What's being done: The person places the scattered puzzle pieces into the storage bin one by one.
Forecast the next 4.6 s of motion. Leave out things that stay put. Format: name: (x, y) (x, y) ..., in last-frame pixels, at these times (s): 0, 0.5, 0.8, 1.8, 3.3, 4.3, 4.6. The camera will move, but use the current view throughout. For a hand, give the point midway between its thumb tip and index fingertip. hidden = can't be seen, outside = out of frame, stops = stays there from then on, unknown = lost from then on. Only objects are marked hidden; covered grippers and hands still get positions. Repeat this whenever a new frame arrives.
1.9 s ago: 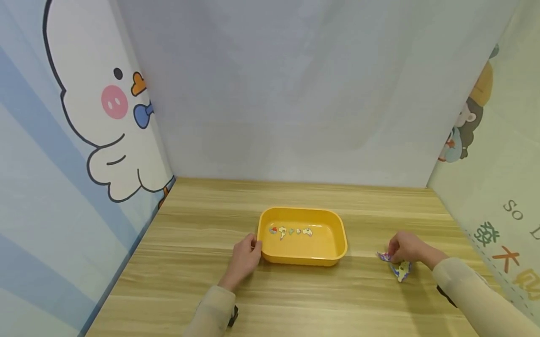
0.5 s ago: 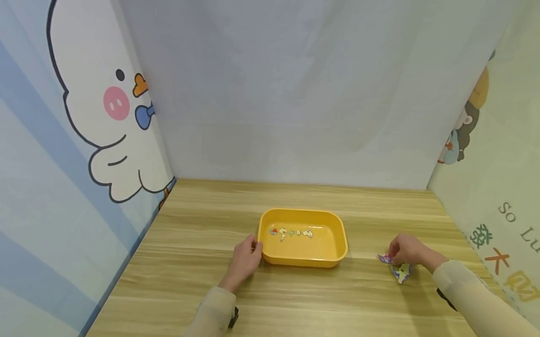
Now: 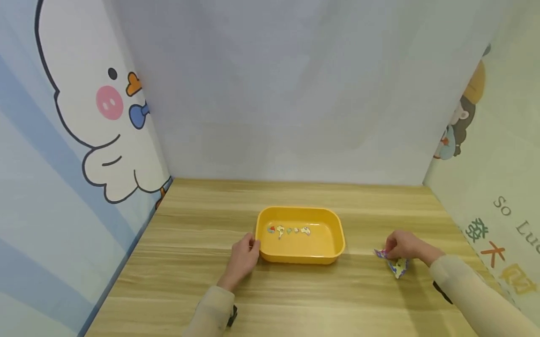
small purple puzzle piece: (381, 254) (380, 249) (379, 249) (376, 242) hidden (374, 242) (372, 238)
left hand: (256, 239) (256, 238) (256, 238) (251, 226) stops

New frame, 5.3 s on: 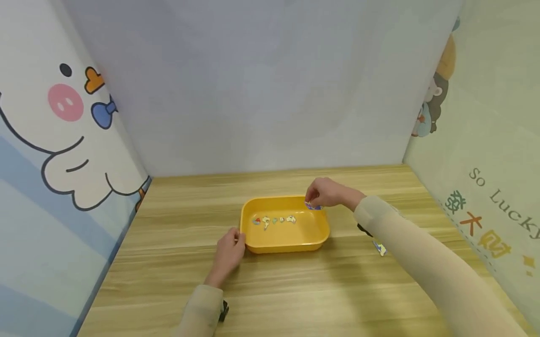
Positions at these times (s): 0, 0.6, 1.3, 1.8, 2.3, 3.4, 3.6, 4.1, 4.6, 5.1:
small purple puzzle piece: (313, 206) (276, 226) (266, 239) stops
blue and yellow puzzle piece: (381, 248) (381, 248) (381, 248) (381, 248) (381, 248) (381, 248) (381, 248) (379, 238) (378, 237) (378, 234)
right hand: (303, 202) (271, 219) (262, 231) (262, 228) (284, 209) (365, 223) (373, 228) (374, 234) (376, 231) (372, 227)

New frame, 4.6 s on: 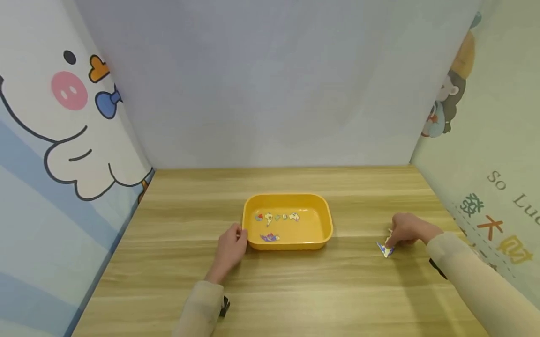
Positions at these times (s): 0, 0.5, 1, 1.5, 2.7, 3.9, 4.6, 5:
blue and yellow puzzle piece: (386, 246) (386, 242) (384, 234) (373, 222) (324, 209) (299, 231) (297, 236) (297, 236)
right hand: (381, 235) (377, 231) (372, 224) (360, 213) (315, 200) (292, 221) (290, 229) (290, 229)

